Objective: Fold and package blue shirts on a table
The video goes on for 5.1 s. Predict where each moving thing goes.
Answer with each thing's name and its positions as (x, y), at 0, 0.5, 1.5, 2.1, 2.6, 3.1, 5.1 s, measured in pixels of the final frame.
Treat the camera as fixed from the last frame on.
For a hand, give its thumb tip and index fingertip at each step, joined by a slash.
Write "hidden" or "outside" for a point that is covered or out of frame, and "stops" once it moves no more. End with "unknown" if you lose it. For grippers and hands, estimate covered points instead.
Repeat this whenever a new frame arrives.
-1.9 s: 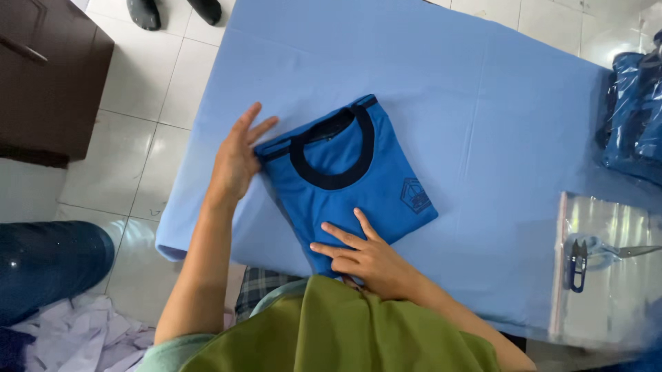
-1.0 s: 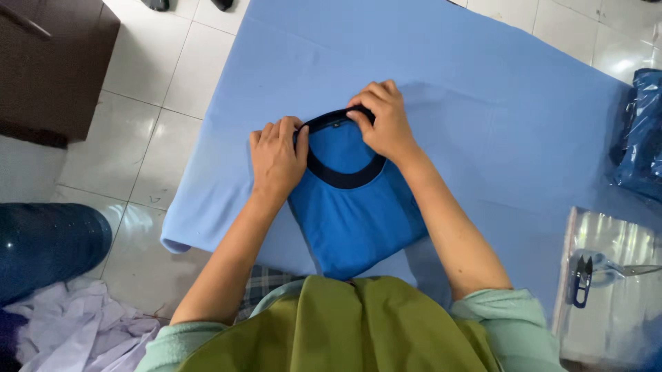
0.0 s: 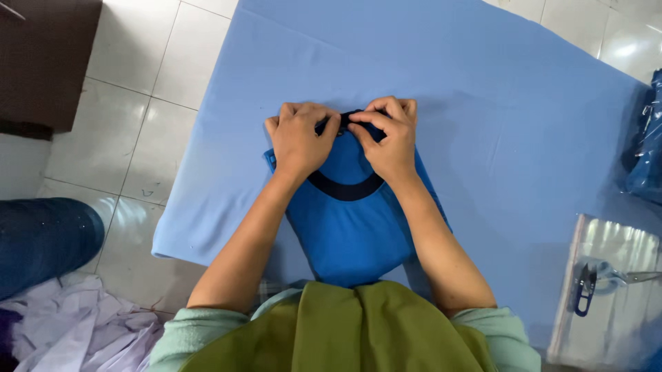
folded blue T-shirt with dark collar: (352, 196) (352, 198) (347, 198) (592, 123) (603, 117) (586, 120) (586, 120)
left hand: (340, 121)/(333, 129) (333, 117)/(330, 132) (289, 169)/(269, 180) (583, 68)/(558, 46) (531, 90)/(538, 63) (349, 144)/(340, 119) (354, 156)/(366, 142)
right hand: (349, 128)/(351, 126) (378, 116)/(377, 122) (392, 178)/(414, 170) (639, 129)/outside (611, 106)/(649, 100) (534, 250)/(542, 224) unknown

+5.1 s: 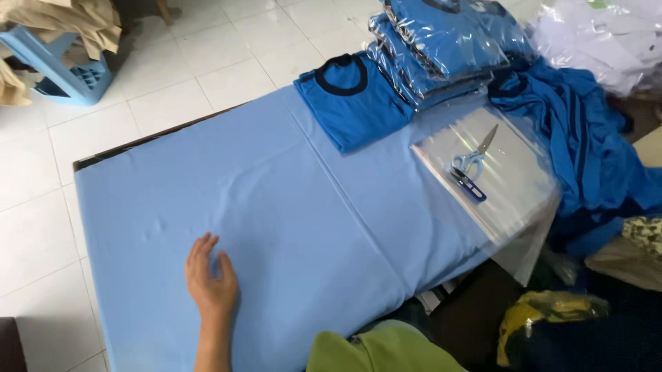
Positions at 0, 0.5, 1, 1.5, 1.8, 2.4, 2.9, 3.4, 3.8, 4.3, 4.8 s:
navy track pants with light blue stripes: hidden (481, 148) (309, 251) (290, 292) (283, 289) (282, 293) (276, 298) (267, 271) (283, 261) (279, 252) (287, 254)
left hand: (219, 259)/(216, 245) (406, 321)/(363, 238) outside/(78, 364) outside outside outside outside (111, 335)/(117, 327) (280, 362)/(265, 355) outside outside

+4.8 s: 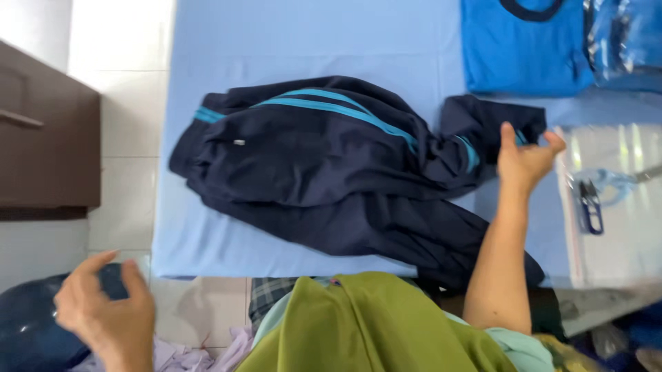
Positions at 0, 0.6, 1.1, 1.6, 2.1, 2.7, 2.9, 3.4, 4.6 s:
navy track pants with light blue stripes: (346, 170) (340, 192) (335, 189) (336, 181) (354, 180) (340, 186) (336, 185) (340, 178) (332, 184)
left hand: (123, 269)/(111, 261) (307, 194)/(310, 159) (319, 156)/(320, 133) (317, 149)/(312, 127) (359, 115)/(354, 98) (335, 118)/(344, 109) (343, 121)/(349, 127) (349, 112)/(356, 119) (352, 149)/(349, 146)
right hand: (509, 132)/(547, 139) (381, 144)/(403, 128) (373, 150)/(380, 129) (357, 165)/(356, 155) (401, 117)/(390, 129) (397, 141)/(395, 141) (407, 135)/(401, 127) (412, 134)/(398, 126) (383, 157)/(387, 146)

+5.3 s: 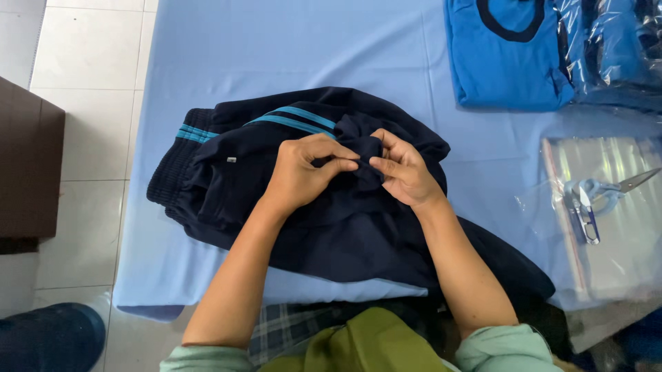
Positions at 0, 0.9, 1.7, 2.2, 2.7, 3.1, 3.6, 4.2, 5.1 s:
navy track pants with light blue stripes: (321, 202) (328, 190) (312, 196) (301, 200) (302, 195) (314, 195) stops
dark blue thread snips: (585, 217) (585, 217) (580, 207) (566, 164) (385, 146) (384, 146) (384, 164) (379, 165) (365, 167)
left hand: (358, 168)/(358, 160) (371, 169)/(372, 165) (315, 144)/(325, 149) (295, 123)/(307, 137) (239, 102)/(235, 99) (78, 120)/(32, 134) (339, 164)/(343, 158) (336, 159)/(337, 162) (344, 154)/(345, 148)
right hand: (372, 165)/(373, 158) (370, 165)/(370, 157) (573, 214)/(595, 209) (580, 159)/(571, 151) (360, 154)/(364, 153) (360, 153)/(364, 157) (348, 168)/(353, 166) (345, 166)/(348, 167) (343, 176)/(352, 170)

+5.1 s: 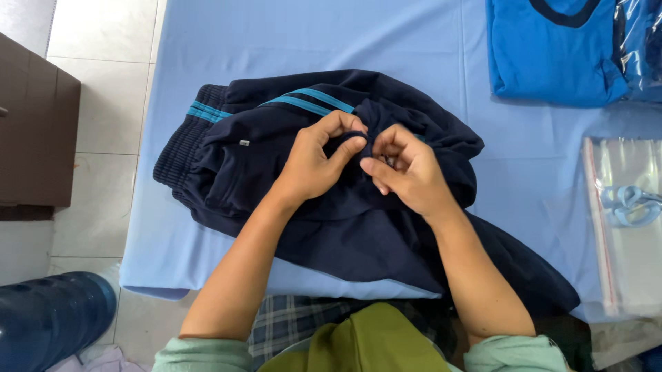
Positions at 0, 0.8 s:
left hand: (368, 144)/(369, 138) (374, 152)/(361, 124)
right hand: (365, 168)/(375, 162) (376, 156)/(379, 156)

